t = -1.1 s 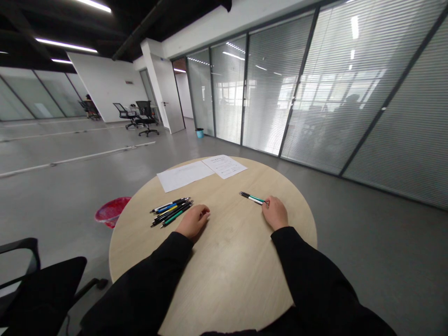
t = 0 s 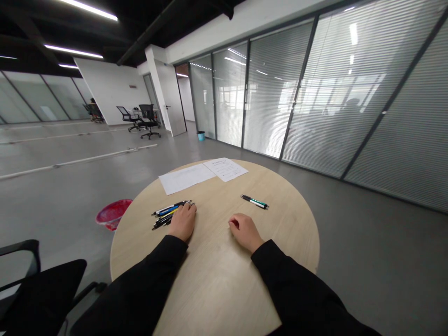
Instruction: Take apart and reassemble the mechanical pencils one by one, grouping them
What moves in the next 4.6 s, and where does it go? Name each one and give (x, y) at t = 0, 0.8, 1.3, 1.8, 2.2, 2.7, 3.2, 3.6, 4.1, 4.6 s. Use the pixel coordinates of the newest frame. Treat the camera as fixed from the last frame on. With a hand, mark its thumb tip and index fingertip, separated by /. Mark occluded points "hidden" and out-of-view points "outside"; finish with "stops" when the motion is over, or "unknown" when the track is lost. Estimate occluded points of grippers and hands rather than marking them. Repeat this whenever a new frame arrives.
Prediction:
green and black pencil barrel: hidden hidden (209, 212) (218, 219) (223, 215) (224, 212) stops
left hand: (194, 212)/(195, 213) (191, 215)/(193, 212) (210, 214)/(214, 209) (221, 220)/(225, 219) (217, 216)/(216, 214) (213, 215)/(211, 214) stops
right hand: (232, 223)/(231, 228) (231, 224)/(230, 228) (232, 223)/(230, 226) (232, 221)/(227, 210) (231, 220)/(227, 220) (238, 213)/(235, 211) (242, 210)/(240, 210) stops

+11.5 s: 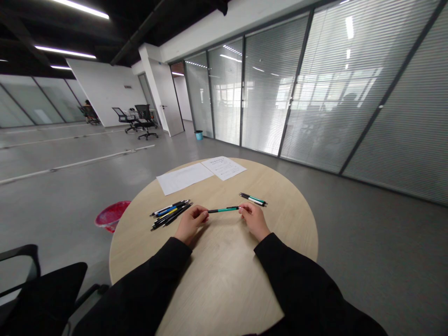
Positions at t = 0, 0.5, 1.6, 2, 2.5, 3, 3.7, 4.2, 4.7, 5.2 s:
left hand: (211, 212)/(208, 213) (211, 212)/(208, 214) (211, 212)/(208, 214) (211, 212)/(207, 213) (211, 212)/(208, 213) (213, 216)/(211, 215) (213, 216)/(210, 218) (212, 217)/(210, 223) (211, 213)/(205, 227) (211, 213)/(210, 223)

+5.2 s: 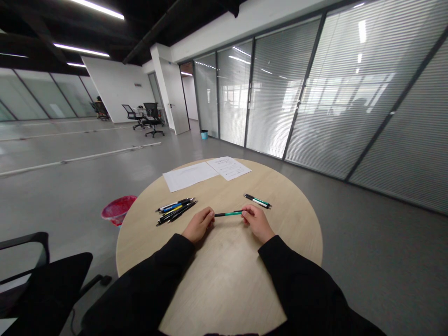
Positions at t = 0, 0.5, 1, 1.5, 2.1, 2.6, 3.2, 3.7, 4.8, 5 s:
left hand: (216, 212)/(213, 222) (216, 213)/(213, 221) (218, 215)/(214, 216) (217, 215)/(215, 218) (218, 215)/(214, 222) (218, 215)/(214, 218) (214, 211)/(211, 215) (211, 208)/(209, 213) (209, 208)/(205, 208) (207, 207)/(203, 207)

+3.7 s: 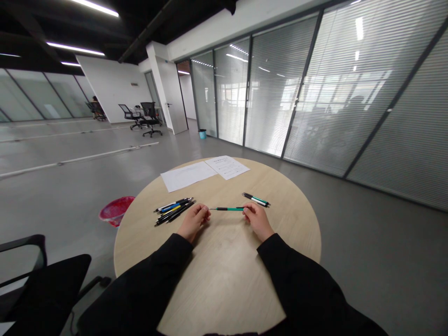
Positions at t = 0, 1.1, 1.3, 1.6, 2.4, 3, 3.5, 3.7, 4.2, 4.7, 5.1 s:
thin dark refill: (213, 209) (212, 208) (211, 208) (211, 208) (201, 204) (213, 211) (214, 214) (216, 215) (217, 215) (218, 215) (221, 214)
left hand: (210, 207)/(207, 213) (208, 208)/(203, 208) (205, 207)/(201, 207) (205, 207)/(200, 207) (196, 202)/(188, 204) (209, 207)/(201, 208) (211, 209)/(203, 210) (212, 210)/(204, 210) (212, 210)/(204, 211) (213, 210)/(205, 210) (206, 206)/(198, 208)
right hand: (243, 207)/(242, 209) (243, 208)/(243, 210) (244, 208)/(243, 209) (244, 208)/(243, 209) (248, 205)/(246, 205) (246, 212)/(239, 212) (248, 213)/(241, 209) (246, 211)/(239, 211) (232, 220)/(232, 221) (231, 220)/(231, 220) (235, 218)/(234, 222)

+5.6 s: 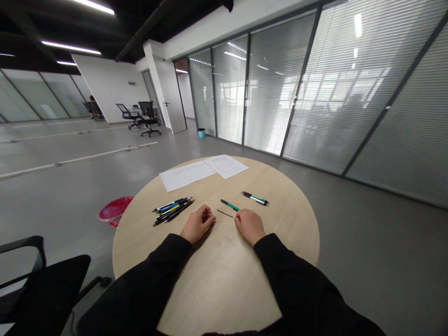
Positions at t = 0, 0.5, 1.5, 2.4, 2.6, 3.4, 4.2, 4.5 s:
green and black pencil barrel: (231, 205) (231, 205) (231, 205) (231, 205) (231, 205) (233, 206) (236, 200) (239, 198)
left hand: (217, 218)/(211, 217) (222, 218)/(216, 217) (213, 218)/(211, 221) (210, 220)/(215, 216) (209, 220)/(212, 215) (207, 220)/(209, 218) (224, 214)/(224, 218) (223, 212)/(225, 216)
right hand: (237, 216)/(237, 221) (222, 221)/(222, 222) (227, 220)/(228, 225) (226, 221)/(229, 225) (228, 219)/(229, 223) (241, 212)/(242, 214) (247, 207)/(245, 207) (248, 205)/(246, 206)

